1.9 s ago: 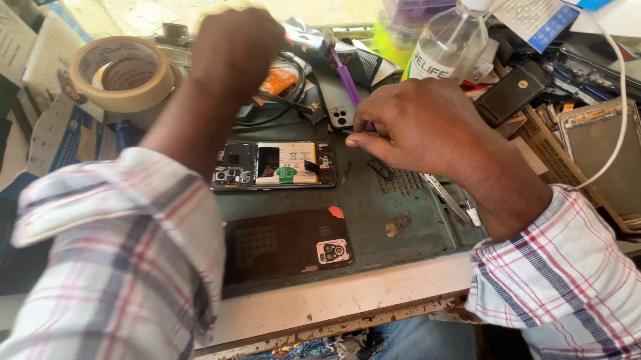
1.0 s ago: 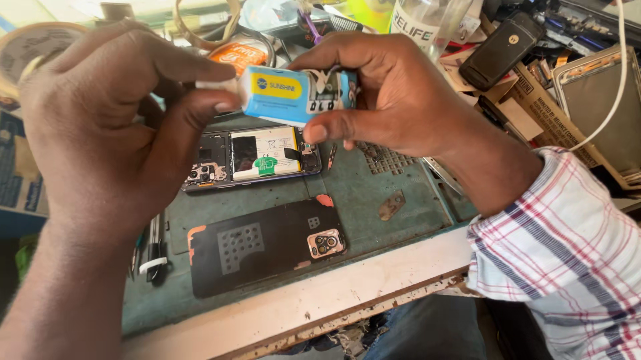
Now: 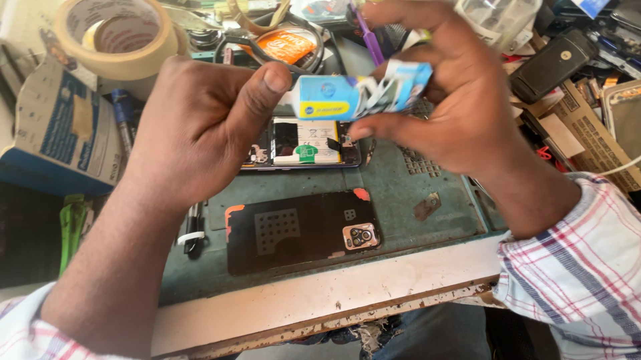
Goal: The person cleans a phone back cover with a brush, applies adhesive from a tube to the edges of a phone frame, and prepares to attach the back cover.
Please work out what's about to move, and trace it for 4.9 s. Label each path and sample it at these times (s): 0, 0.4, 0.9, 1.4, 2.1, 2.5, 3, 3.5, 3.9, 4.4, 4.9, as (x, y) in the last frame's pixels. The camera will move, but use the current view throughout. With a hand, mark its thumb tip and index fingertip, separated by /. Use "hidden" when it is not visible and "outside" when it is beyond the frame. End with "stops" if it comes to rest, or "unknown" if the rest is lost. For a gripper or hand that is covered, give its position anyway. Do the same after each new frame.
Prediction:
blue and white adhesive tube: (359, 93) (364, 75) (364, 55) (353, 69) (374, 69) (377, 67) (388, 53) (390, 51) (436, 13) (367, 101) (314, 223)
black phone back cover: (302, 231) (302, 231) (302, 231) (302, 231) (304, 229) (307, 230) (304, 230) (306, 230) (314, 165) (280, 132) (269, 127)
left hand: (282, 75)/(250, 133) (280, 81)/(259, 109) (187, 96)/(174, 94) (205, 134)/(193, 104) (289, 263)/(279, 196) (294, 263)/(290, 178) (288, 263)/(283, 192) (293, 258)/(290, 187) (311, 169)/(300, 160) (259, 105)/(318, 99) (221, 71)/(307, 137)
right hand: (357, 130)/(362, 64) (388, 97)/(380, 53) (432, 37)/(393, 55) (370, 93)/(362, 73) (380, 68)/(387, 41) (383, 68)/(389, 43) (395, 54)/(400, 30) (398, 52)/(407, 29) (447, 17)/(439, 3) (361, 118)/(357, 79) (317, 221)/(290, 189)

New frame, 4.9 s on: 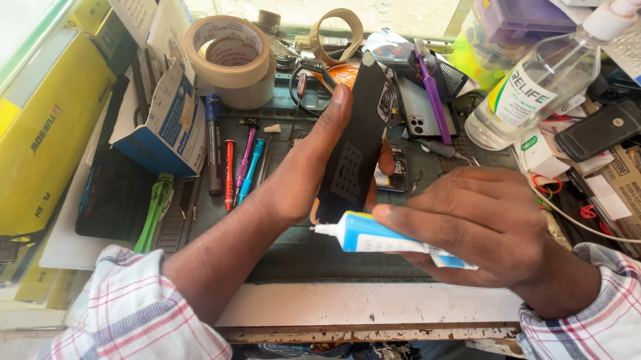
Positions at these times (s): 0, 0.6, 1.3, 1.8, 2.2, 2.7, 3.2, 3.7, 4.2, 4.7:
blue and white adhesive tube: (396, 238) (404, 229) (410, 219) (400, 225) (402, 220) (401, 230) (410, 210) (417, 201) (417, 200) (432, 175)
black phone back cover: (357, 143) (346, 141) (358, 146) (361, 150) stops
left hand: (336, 90)/(386, 157) (331, 86)/(369, 147) (340, 93)/(393, 137) (343, 98)/(402, 147) (340, 96)/(402, 150) (343, 97)/(403, 158) (345, 99)/(404, 139) (347, 97)/(402, 149) (348, 94)/(401, 148) (346, 97)/(398, 155)
right hand: (394, 236)/(384, 204) (393, 234)/(393, 194) (395, 225)/(395, 186) (393, 231)/(391, 195) (392, 224)/(393, 187) (394, 233)/(387, 198) (397, 220)/(396, 181) (402, 207)/(406, 168) (403, 206)/(406, 167) (415, 181)/(424, 145)

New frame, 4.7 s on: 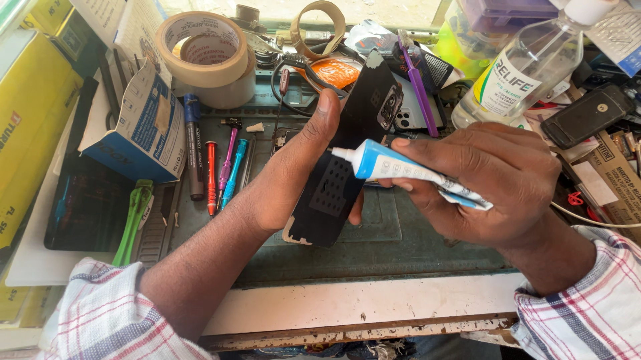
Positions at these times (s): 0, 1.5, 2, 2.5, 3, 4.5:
blue and white adhesive tube: (413, 170) (437, 134) (442, 125) (445, 120) (453, 116) (446, 163)
black phone back cover: (344, 150) (343, 152) (345, 154) (344, 155) (346, 155) (373, 173)
left hand: (322, 94)/(380, 150) (323, 89)/(395, 122) (325, 91)/(394, 136) (330, 92)/(395, 140) (337, 100)/(394, 137) (364, 198)/(399, 103)
right hand: (396, 177)/(402, 140) (418, 141)/(433, 105) (425, 133)/(442, 98) (431, 124)/(447, 94) (438, 118)/(454, 91) (427, 166)/(438, 125)

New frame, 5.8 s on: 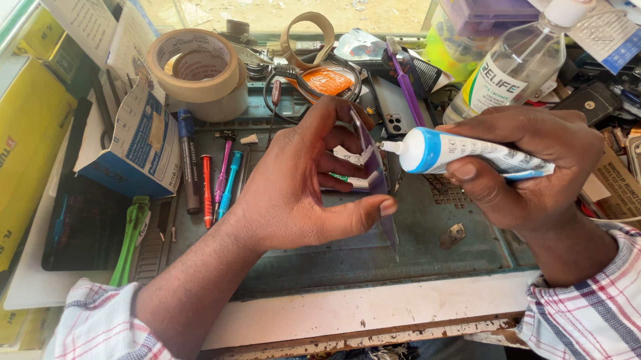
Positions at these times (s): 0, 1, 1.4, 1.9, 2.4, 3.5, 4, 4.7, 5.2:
blue and white adhesive tube: (469, 155) (457, 151) (459, 155) (458, 151) (452, 141) (449, 134) (446, 133) (443, 139) (445, 141)
black phone back cover: (377, 180) (376, 182) (377, 181) (378, 181) (377, 183) (374, 182) (371, 180) (359, 169) (357, 163)
left hand: (386, 210)/(364, 119) (384, 214)/(367, 129) (385, 221)/(369, 131) (386, 223)/(372, 129) (386, 227)/(374, 131) (380, 220)/(377, 122) (373, 216)/(374, 114) (371, 201)/(364, 83) (365, 197)/(357, 73)
right hand: (454, 163)/(453, 126) (441, 160)/(442, 123) (442, 159)/(442, 127) (442, 156)/(445, 122) (438, 148)/(441, 118) (432, 139)/(438, 117) (430, 138)/(434, 118) (428, 145)/(433, 124) (428, 147)/(431, 126)

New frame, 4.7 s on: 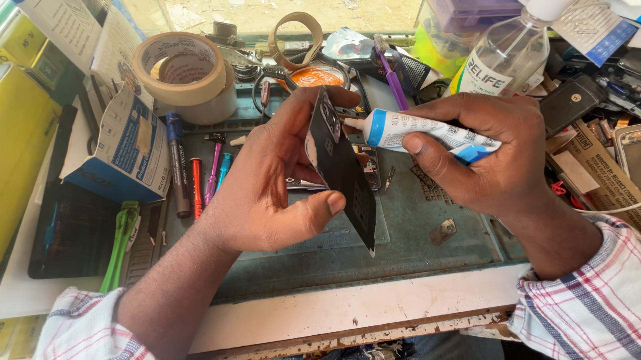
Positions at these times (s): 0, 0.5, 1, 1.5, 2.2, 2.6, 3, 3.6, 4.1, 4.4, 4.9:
blue and white adhesive tube: (426, 135) (428, 138) (425, 140) (425, 142) (420, 148) (411, 162) (406, 170) (400, 177) (399, 178) (401, 181) (406, 184)
black phone back cover: (340, 167) (337, 161) (322, 145) (318, 141) (299, 129) (290, 132) (290, 133) (287, 133) (285, 130) stops
left hand: (350, 199)/(344, 82) (344, 195)/(336, 72) (334, 183)/(315, 58) (322, 183)/(297, 45) (297, 172)/(284, 45) (287, 158)/(284, 49) (285, 152)/(286, 52) (282, 151)/(284, 54) (277, 148)/(282, 52) stops
right hand: (411, 141)/(415, 121) (411, 144)/(414, 123) (411, 146)/(415, 130) (411, 147)/(415, 130) (408, 155)/(408, 139) (399, 169)/(397, 150) (398, 181)/(390, 159) (394, 191)/(386, 172) (395, 192)/(388, 171) (396, 194)/(387, 172) (402, 196)/(392, 174)

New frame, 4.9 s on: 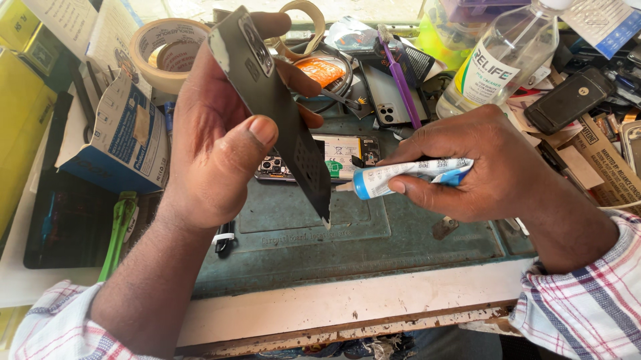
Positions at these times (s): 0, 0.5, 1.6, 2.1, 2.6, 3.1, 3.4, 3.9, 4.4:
blue and white adhesive tube: (407, 177) (405, 179) (407, 201) (406, 174) (403, 169) (404, 162) (406, 159) (405, 162) (411, 157)
black phone back cover: (275, 115) (275, 115) (276, 114) (276, 116) (279, 118) (289, 126) (295, 132) (303, 142) (312, 151)
left hand: (264, 134)/(272, 32) (266, 132)/(271, 35) (265, 132)/(273, 35) (267, 135)/(275, 36) (272, 139)/(278, 37) (282, 146)/(292, 44) (288, 150)/(298, 47) (301, 161)/(315, 49) (315, 167)/(314, 48)
right hand: (403, 189)/(393, 166) (401, 192)/(390, 170) (403, 211)/(387, 186) (399, 187)/(390, 165) (396, 182)/(388, 160) (397, 178)/(389, 154) (398, 175)/(390, 150) (398, 174)/(392, 148) (403, 170)/(396, 146)

